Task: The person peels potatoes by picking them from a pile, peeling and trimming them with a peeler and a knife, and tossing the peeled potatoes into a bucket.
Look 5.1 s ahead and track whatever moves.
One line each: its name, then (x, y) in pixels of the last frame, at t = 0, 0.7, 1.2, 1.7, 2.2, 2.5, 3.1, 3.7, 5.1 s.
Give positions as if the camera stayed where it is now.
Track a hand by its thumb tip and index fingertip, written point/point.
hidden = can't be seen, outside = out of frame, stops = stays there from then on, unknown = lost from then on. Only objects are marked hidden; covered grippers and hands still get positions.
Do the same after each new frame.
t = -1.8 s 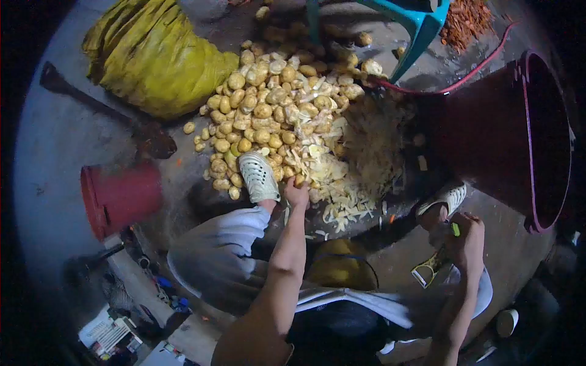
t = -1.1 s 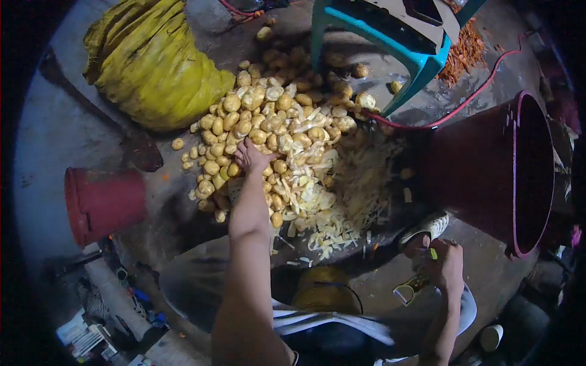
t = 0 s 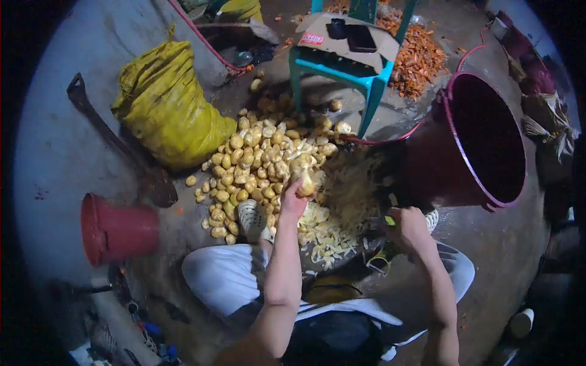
large potato: (303, 176) (366, 206) (351, 207) (351, 195) (358, 197) (366, 203) (359, 207) (363, 204) (366, 211)
green-handled knife: (389, 221) (376, 212) (383, 204) (372, 215) (379, 209) (376, 205) (390, 209) (379, 215) (371, 223)
green perforated peeler: (383, 258) (374, 248) (369, 244) (363, 251) (362, 247) (362, 243) (369, 245) (367, 255) (368, 258)
left hand: (298, 180)/(303, 175) (362, 223)/(354, 194) (353, 216)/(343, 193) (344, 203)/(334, 183) (356, 212)/(341, 196) (362, 219)/(347, 200) (356, 215)/(350, 191) (359, 219)/(359, 182) (370, 237)/(366, 195)
right hand: (387, 229)/(389, 216) (374, 228)/(381, 220) (379, 218)/(387, 213) (368, 228)/(376, 222) (371, 222)/(376, 217) (368, 218)/(378, 215) (380, 221)/(385, 219) (372, 230)/(379, 222) (378, 228)/(377, 224)

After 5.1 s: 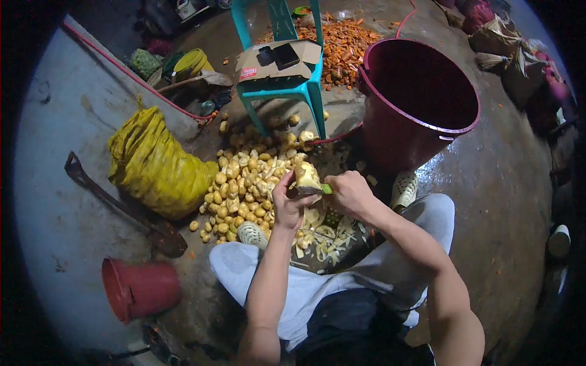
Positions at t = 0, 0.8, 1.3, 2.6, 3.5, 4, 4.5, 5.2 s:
large potato: (307, 178) (310, 187) (299, 177) (296, 180) (296, 183) (301, 183) (295, 182) (295, 178)
green-handled knife: (321, 189) (332, 175) (319, 193) (327, 175) (328, 177) (324, 173) (320, 175) (315, 195)
left hand: (317, 197)/(305, 168) (314, 204)/(308, 170) (307, 193)/(291, 164) (303, 197)/(288, 163) (306, 202)/(287, 164) (313, 200)/(287, 165) (305, 199)/(285, 164) (297, 194)/(283, 166)
right hand: (328, 191)/(328, 190) (334, 190)/(344, 182) (325, 197)/(327, 189) (331, 189)/(336, 182) (330, 190)/(334, 184) (325, 188)/(330, 180) (321, 191)/(333, 183) (318, 202)/(323, 191)

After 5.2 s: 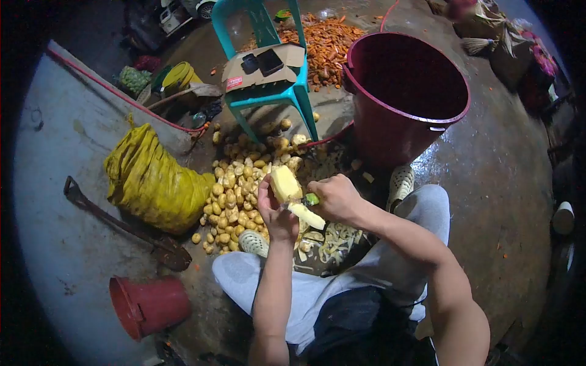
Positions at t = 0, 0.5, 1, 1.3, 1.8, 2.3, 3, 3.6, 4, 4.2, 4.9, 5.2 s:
large potato: (286, 185) (288, 190) (279, 189) (285, 185) (289, 188) (295, 195) (289, 188) (298, 197) (286, 194) (285, 192) (286, 186) (282, 190)
green-handled knife: (308, 199) (312, 181) (310, 182) (305, 197) (310, 191) (316, 178) (311, 194) (316, 178) (313, 182) (310, 205) stops
left hand: (288, 201)/(273, 174) (284, 207)/(278, 174) (279, 203)/(272, 172) (289, 199)/(275, 172) (302, 209)/(279, 172) (302, 217)/(284, 174) (301, 210)/(277, 176) (306, 224)/(285, 181) (295, 216)/(271, 174) (294, 207)/(270, 176) (290, 210)/(267, 170) (285, 219)/(265, 171)
right hand: (312, 206)/(315, 195) (313, 199)/(325, 188) (316, 196)/(322, 185) (313, 201)/(316, 192) (313, 197)/(319, 190) (321, 193)/(331, 186) (319, 195)/(319, 190) (323, 189)/(325, 183) (316, 198)/(320, 189) (316, 210)/(315, 198) stops

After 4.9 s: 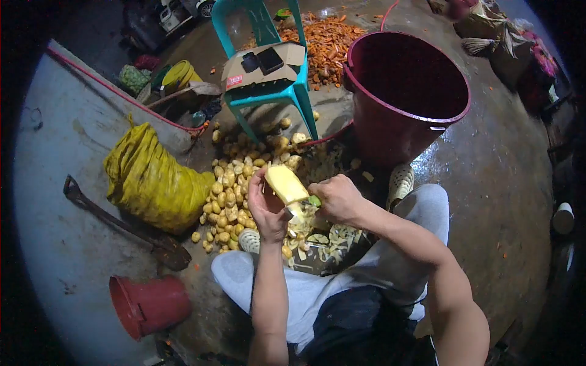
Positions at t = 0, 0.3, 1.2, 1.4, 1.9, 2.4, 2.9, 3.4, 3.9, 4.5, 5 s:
large potato: (286, 185) (282, 189) (289, 192) (292, 194) (276, 190) (288, 185) (292, 191) (292, 192) (316, 199) (319, 199) (308, 192)
green-handled knife: (309, 201) (308, 200) (310, 188) (312, 191) (316, 178) (310, 190) (316, 175) (347, 127) (329, 142) (331, 144) (327, 140)
green perforated peeler: (320, 227) (321, 225) (325, 219) (326, 224) (326, 218) (322, 222) (325, 216) (329, 180) (327, 189) (330, 190) (324, 184)
left hand: (289, 209)/(267, 169) (285, 218)/(265, 170) (290, 209)/(275, 175) (291, 211)/(277, 174) (276, 212)/(266, 174) (296, 206)/(274, 171) (297, 213)/(281, 172) (293, 213)/(288, 172) (319, 218)/(312, 178) (321, 218)/(317, 182) (312, 209)/(303, 176)
right hand: (315, 202)/(316, 194) (317, 204)/(318, 194) (314, 200)/(320, 192) (317, 202)/(323, 192) (315, 196)/(327, 187) (315, 198)/(320, 186) (318, 191)/(326, 184) (322, 141)/(329, 152) (332, 153)/(327, 143) (325, 138)/(325, 140) (328, 151)/(323, 142)

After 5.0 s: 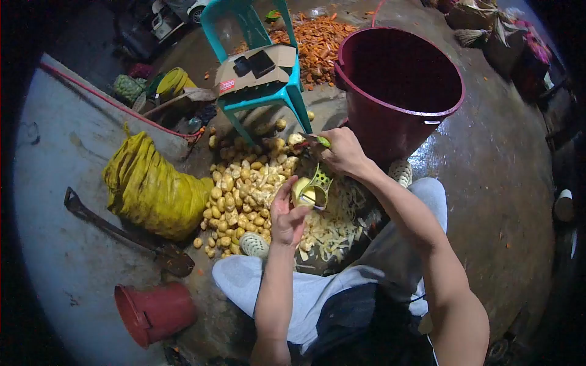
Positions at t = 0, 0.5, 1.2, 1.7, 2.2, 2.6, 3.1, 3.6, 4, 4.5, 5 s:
large potato: (303, 193) (306, 195) (299, 207) (304, 205) (294, 205) (294, 204) (296, 205) (291, 198) (292, 199) (286, 199) (298, 201)
green-handled knife: (320, 140) (322, 144) (338, 124) (323, 145) (338, 123) (331, 130) (330, 132) (325, 136) (325, 145) (342, 121) (324, 144)
green perforated peeler: (319, 184) (320, 187) (326, 168) (313, 191) (323, 163) (318, 176) (316, 175) (314, 184) (311, 194) (323, 161) (310, 193)
left hand: (307, 210)/(297, 178) (315, 213)/(302, 179) (286, 231)/(298, 182) (303, 226)/(301, 183) (284, 228)/(295, 184) (291, 227)/(291, 180) (289, 226)/(290, 182) (288, 220)/(289, 177) (289, 224)/(290, 181) (268, 225)/(289, 182) (294, 226)/(292, 182)
right hand: (322, 151)/(316, 142) (318, 143)/(316, 140) (325, 123)/(333, 133) (316, 137)/(321, 144) (325, 120)/(331, 133) (316, 128)/(323, 139) (318, 126)/(327, 137) (310, 133)/(323, 146) (311, 137)/(325, 148) (328, 127)/(331, 128) (311, 137)/(321, 148)

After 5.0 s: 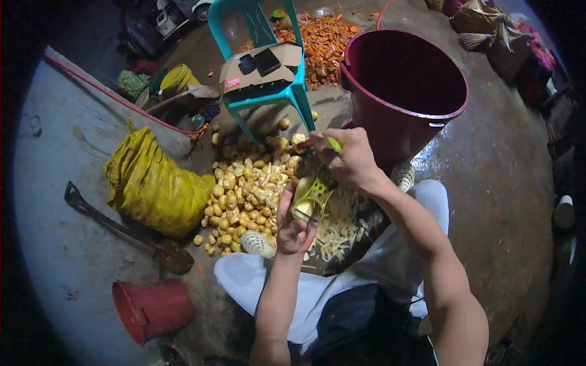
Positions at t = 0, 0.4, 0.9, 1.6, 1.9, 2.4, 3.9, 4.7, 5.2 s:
large potato: (304, 199) (301, 200) (296, 198) (292, 195) (287, 192) (308, 209) (293, 206) (310, 201) (311, 202)
green-handled knife: (331, 144) (334, 133) (342, 128) (342, 127) (352, 119) (329, 140) (347, 125) (345, 131) (359, 122)
green perforated peeler: (316, 192) (319, 176) (325, 171) (325, 169) (331, 158) (332, 187) (327, 172) (335, 179) (338, 163)
left hand: (300, 224)/(299, 181) (292, 225)/(298, 177) (290, 221)/(292, 178) (287, 218)/(292, 176) (274, 214)/(288, 174) (325, 216)/(312, 195) (270, 200)/(297, 188) (312, 211)/(302, 191) (297, 212)/(307, 192)
right hand: (319, 136)/(328, 147) (321, 128)/(330, 138) (327, 124)/(337, 137) (323, 125)/(333, 137) (337, 112)/(347, 126) (326, 143)/(329, 144) (328, 122)/(337, 133) (326, 131)/(336, 142) (335, 121)/(342, 134)

